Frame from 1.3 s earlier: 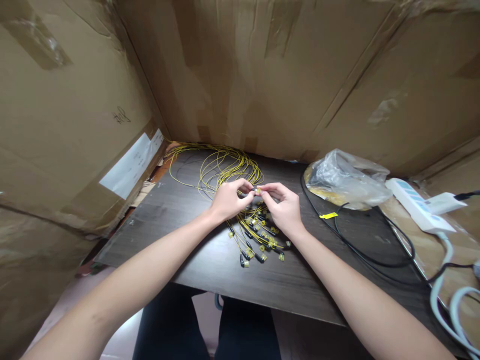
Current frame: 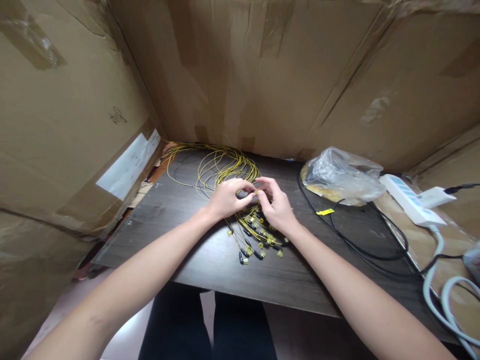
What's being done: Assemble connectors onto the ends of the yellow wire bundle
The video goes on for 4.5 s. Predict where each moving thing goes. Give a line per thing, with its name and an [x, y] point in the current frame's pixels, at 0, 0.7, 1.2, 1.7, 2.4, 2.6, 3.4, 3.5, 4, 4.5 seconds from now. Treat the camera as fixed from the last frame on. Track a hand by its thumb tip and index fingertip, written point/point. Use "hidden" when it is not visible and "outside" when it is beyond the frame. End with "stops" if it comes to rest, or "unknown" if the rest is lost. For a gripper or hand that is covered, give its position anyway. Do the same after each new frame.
right hand: [258, 192]/[255, 181] [258, 192]/[255, 183] [260, 189]/[258, 193] [259, 189]/[258, 198] [260, 189]/[259, 198] [260, 190]/[259, 196] [260, 188]/[259, 198] [259, 189]/[259, 197] [259, 192]/[259, 192] [259, 189]/[258, 197]

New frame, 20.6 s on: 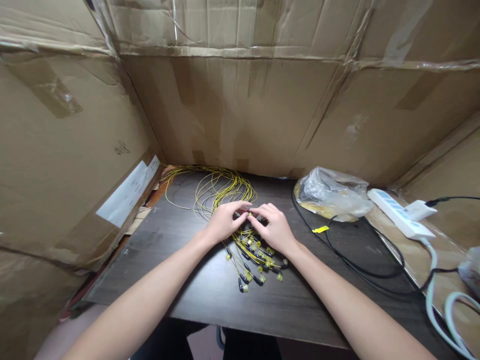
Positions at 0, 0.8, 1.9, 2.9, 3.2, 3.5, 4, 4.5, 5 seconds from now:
left hand: [247, 214]/[253, 206] [250, 213]/[252, 212] [249, 212]/[254, 210] [245, 210]/[251, 202] [247, 214]/[253, 203] [247, 212]/[252, 208] [240, 207]/[248, 203] stops
right hand: [249, 217]/[246, 214] [253, 214]/[250, 215] [250, 215]/[252, 216] [250, 218]/[246, 214] [254, 216]/[247, 208] [274, 209]/[266, 213] [280, 209]/[278, 216] [263, 211]/[258, 213] [255, 215]/[252, 216]

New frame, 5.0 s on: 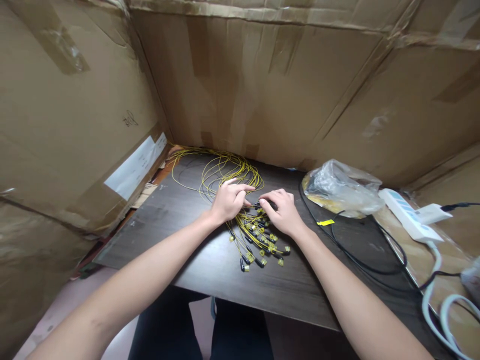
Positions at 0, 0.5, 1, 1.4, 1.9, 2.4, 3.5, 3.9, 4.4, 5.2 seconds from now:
left hand: [244, 191]/[255, 188] [245, 194]/[253, 191] [243, 193]/[238, 192] [240, 190]/[238, 193] [245, 190]/[244, 191] [254, 205]/[252, 206] [257, 207]/[259, 206] [259, 211]/[256, 205] [260, 202]/[262, 199] [257, 200]/[260, 198]
right hand: [260, 201]/[257, 202] [260, 203]/[253, 203] [261, 203]/[257, 204] [262, 202]/[257, 204] [276, 196]/[267, 198] [276, 199]/[268, 204] [268, 200]/[262, 202] [260, 201]/[259, 206] [264, 201]/[263, 206] [259, 199]/[259, 204]

